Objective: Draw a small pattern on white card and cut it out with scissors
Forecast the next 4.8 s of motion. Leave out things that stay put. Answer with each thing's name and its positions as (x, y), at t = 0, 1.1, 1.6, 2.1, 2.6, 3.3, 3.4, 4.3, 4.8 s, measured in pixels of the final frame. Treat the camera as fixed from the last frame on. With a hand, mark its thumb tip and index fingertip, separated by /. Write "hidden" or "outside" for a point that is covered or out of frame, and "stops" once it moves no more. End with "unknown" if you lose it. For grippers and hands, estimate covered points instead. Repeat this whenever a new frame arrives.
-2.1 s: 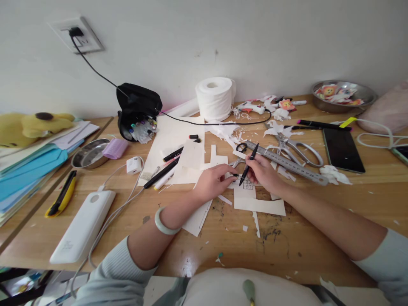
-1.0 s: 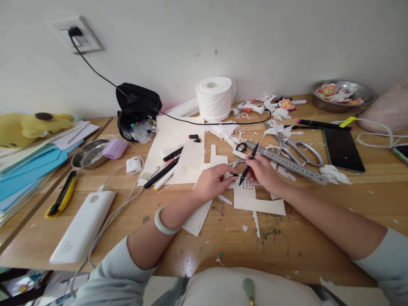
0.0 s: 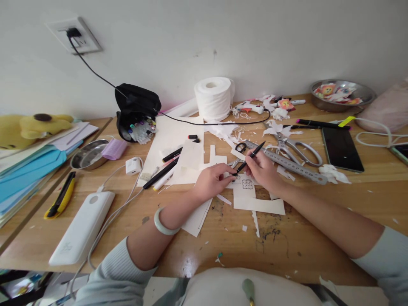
black marker pen: (250, 158) (248, 159) (250, 158) (249, 159) (250, 160) (249, 160) (249, 160) (253, 161) (251, 187)
right hand: (245, 156)/(247, 159) (243, 159)/(243, 161) (244, 158)/(245, 161) (245, 158)/(245, 161) (246, 157)/(247, 160) (246, 157)/(247, 160) (246, 157)/(247, 160) (248, 160)/(249, 162) (246, 187)/(242, 190)

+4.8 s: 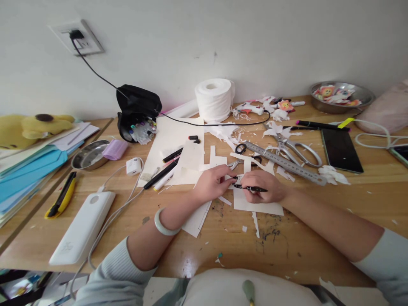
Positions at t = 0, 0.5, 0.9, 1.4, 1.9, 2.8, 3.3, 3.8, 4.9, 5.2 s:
black marker pen: (251, 188) (249, 193) (247, 193) (248, 191) (249, 185) (249, 161) (250, 162) (247, 160) (251, 161) (252, 161)
right hand: (246, 188)/(242, 190) (244, 191)/(241, 195) (242, 192)/(239, 195) (245, 189)/(240, 193) (245, 184)/(242, 188) (244, 163)/(244, 165) (244, 162)/(245, 164) (240, 161)/(241, 163) (246, 157)/(248, 160) (247, 158)/(249, 161)

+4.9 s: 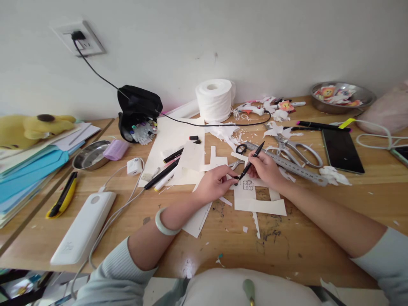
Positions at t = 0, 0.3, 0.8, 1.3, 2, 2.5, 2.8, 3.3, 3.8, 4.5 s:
black marker pen: (251, 162) (252, 162) (256, 167) (254, 179) (251, 191) (252, 184) (253, 180) (253, 165) (251, 164) (248, 159)
right hand: (247, 158)/(248, 161) (248, 159)/(249, 161) (249, 167)/(251, 169) (248, 181)/(245, 183) (247, 190)/(244, 194) (247, 184)/(244, 188) (248, 181)/(246, 185) (248, 166)/(249, 168) (246, 165)/(247, 166) (241, 159)/(244, 163)

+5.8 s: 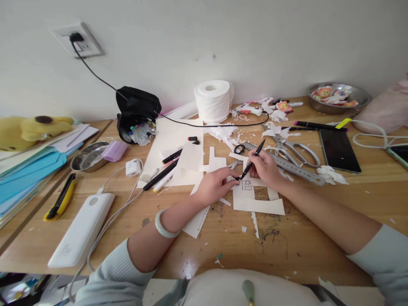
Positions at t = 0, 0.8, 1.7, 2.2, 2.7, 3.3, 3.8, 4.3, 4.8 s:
black marker pen: (252, 160) (253, 169) (254, 191) (254, 188) (256, 166) (253, 165) (253, 166) (250, 160) (248, 159)
right hand: (248, 157)/(251, 161) (247, 171)/(247, 173) (248, 189)/(245, 194) (249, 186)/(245, 190) (249, 169)/(251, 172) (247, 167)/(248, 168) (246, 168)/(248, 169) (244, 162)/(245, 164) (242, 160)/(244, 163)

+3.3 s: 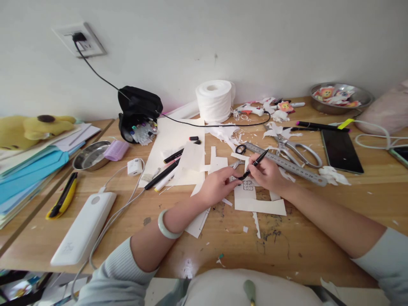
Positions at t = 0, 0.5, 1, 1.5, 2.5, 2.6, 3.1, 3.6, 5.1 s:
right hand: (248, 167)/(250, 168) (248, 168)/(250, 169) (245, 162)/(247, 164) (244, 161)/(245, 163) (252, 156)/(255, 160) (252, 156)/(254, 159) (249, 159)/(252, 162) (250, 168)/(252, 171) (249, 174)/(248, 176)

